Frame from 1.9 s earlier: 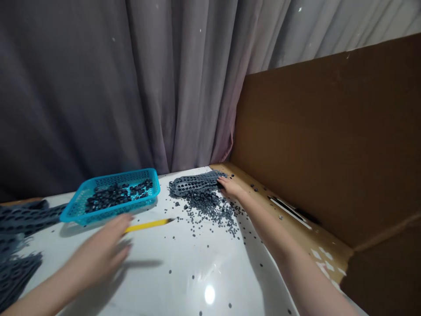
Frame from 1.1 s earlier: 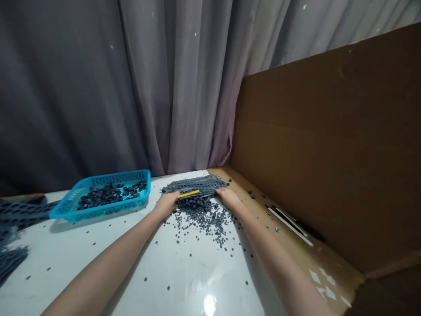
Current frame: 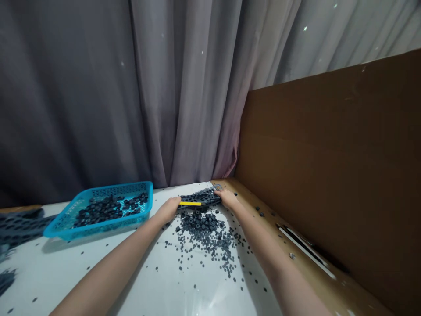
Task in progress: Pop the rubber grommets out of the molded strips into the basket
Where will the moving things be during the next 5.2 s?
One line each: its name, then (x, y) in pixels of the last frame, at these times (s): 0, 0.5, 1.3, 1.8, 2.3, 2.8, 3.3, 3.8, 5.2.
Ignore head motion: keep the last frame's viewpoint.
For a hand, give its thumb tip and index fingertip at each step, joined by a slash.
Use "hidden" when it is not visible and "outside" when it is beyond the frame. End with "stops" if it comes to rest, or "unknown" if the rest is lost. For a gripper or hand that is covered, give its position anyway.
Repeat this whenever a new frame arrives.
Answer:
yellow craft knife: (189, 204) (198, 184) (239, 160) (222, 172) (163, 216) (196, 227) (171, 238) (174, 226) (167, 220)
stack of empty perforated rubber strips: (199, 198) (209, 192) (224, 189) (226, 184) (194, 240) (195, 229) (184, 241) (190, 236) (195, 226)
left hand: (174, 207)/(180, 205) (186, 189)/(188, 186) (213, 167)/(220, 164) (202, 177)/(205, 172) (173, 232)/(167, 211) (195, 235)/(190, 224) (172, 267)/(169, 221) (181, 234)/(174, 230) (171, 227)/(170, 225)
right hand: (219, 197)/(215, 196) (231, 190)/(222, 185) (218, 202)/(221, 191) (230, 198)/(226, 186) (218, 230)/(218, 206) (204, 217)/(204, 206) (213, 240)/(212, 211) (218, 222)/(220, 201) (232, 191)/(233, 188)

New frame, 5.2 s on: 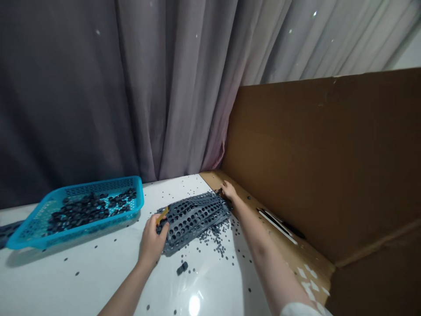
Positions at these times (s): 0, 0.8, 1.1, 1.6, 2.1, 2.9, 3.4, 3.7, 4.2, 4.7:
yellow craft knife: (162, 216) (178, 244) (175, 266) outside hidden (108, 298) outside hidden hidden hidden
left hand: (167, 223)/(165, 221) (145, 270)/(138, 246) outside unknown
right hand: (221, 183)/(222, 181) (171, 233)/(174, 228) (161, 257)/(157, 248) outside unknown

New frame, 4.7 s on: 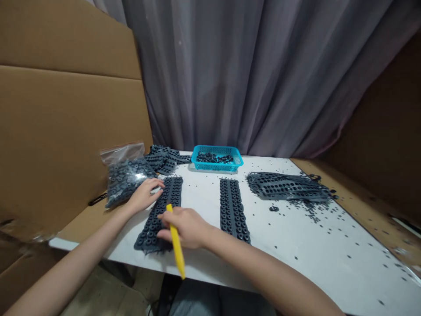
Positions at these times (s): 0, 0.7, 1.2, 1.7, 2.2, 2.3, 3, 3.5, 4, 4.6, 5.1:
yellow craft knife: (176, 241) (257, 179) (254, 177) (253, 177) (252, 176) (252, 176) (252, 177) (256, 177) (258, 179) (250, 177) (251, 178)
molded rubber grommet strip: (233, 210) (231, 218) (229, 222) stops
molded rubber grommet strip: (162, 212) (172, 198) stops
left hand: (162, 190)/(163, 189) (234, 178)/(234, 179) (234, 181)/(236, 181) (236, 182)/(236, 184) (236, 181)/(235, 183) (236, 181)/(235, 183) (236, 180)/(235, 183) (236, 181)/(238, 181) (236, 181)/(238, 181) (235, 182)/(237, 182) (236, 181)/(234, 182)
right hand: (163, 230)/(165, 224) (247, 171)/(243, 179) (247, 172)/(241, 180) (246, 173)/(240, 180) (246, 173)/(240, 180) (246, 173)/(241, 180) (246, 173)/(241, 180) (248, 173)/(243, 181) (250, 172)/(244, 179) (244, 174)/(240, 181) (245, 174)/(240, 180)

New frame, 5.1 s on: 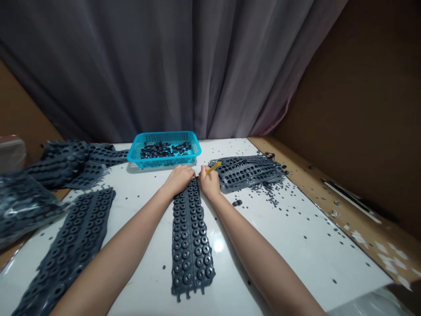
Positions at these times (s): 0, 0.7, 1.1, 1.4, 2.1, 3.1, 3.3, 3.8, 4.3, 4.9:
yellow craft knife: (211, 169) (211, 170) (211, 169) (220, 168) (247, 191) (243, 230) (242, 232) (242, 238) (241, 238) (242, 230)
molded rubber grommet strip: (191, 231) (191, 231) (191, 229) (190, 225) (188, 220) (183, 217) (183, 217) (182, 217) (184, 217) (185, 223)
left hand: (194, 176)/(193, 178) (193, 175)/(193, 177) (193, 175)/(193, 177) (194, 174)/(194, 169) (181, 174)/(181, 175) (201, 256)/(202, 251) (201, 258)/(202, 252) (211, 258)/(211, 254) (207, 247)/(206, 253) (197, 230)/(198, 233)
right hand: (203, 166)/(198, 175) (202, 167)/(198, 175) (202, 166)/(198, 175) (210, 159)/(205, 169) (227, 188)/(226, 188) (226, 241)/(226, 252) (225, 242)/(228, 254) (224, 243)/(231, 257) (224, 243)/(231, 256) (224, 238)/(223, 248)

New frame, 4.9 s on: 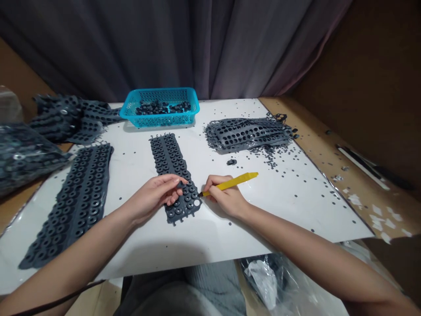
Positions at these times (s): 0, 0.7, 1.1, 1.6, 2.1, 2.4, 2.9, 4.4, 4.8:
yellow craft knife: (230, 183) (227, 185) (227, 185) (227, 186) (228, 181) (226, 182) (225, 181) (233, 175) (210, 218)
small black rubber grommets: hidden (176, 186) hidden hidden hidden (182, 181) (179, 183) hidden hidden
left hand: (183, 179)/(187, 184) (177, 179)/(184, 186) (196, 195)/(194, 199) (189, 182)/(188, 185) (187, 175)/(190, 180) (184, 171)/(188, 185) (176, 180)/(186, 180) (188, 182)/(188, 183) (191, 190)/(194, 191)
right hand: (211, 189)/(209, 196) (209, 189)/(211, 198) (209, 189)/(212, 198) (208, 189)/(209, 198) (208, 187)/(204, 190) (206, 186)/(207, 193) (206, 185)/(205, 192) (213, 180)/(210, 183) (200, 216)/(203, 220)

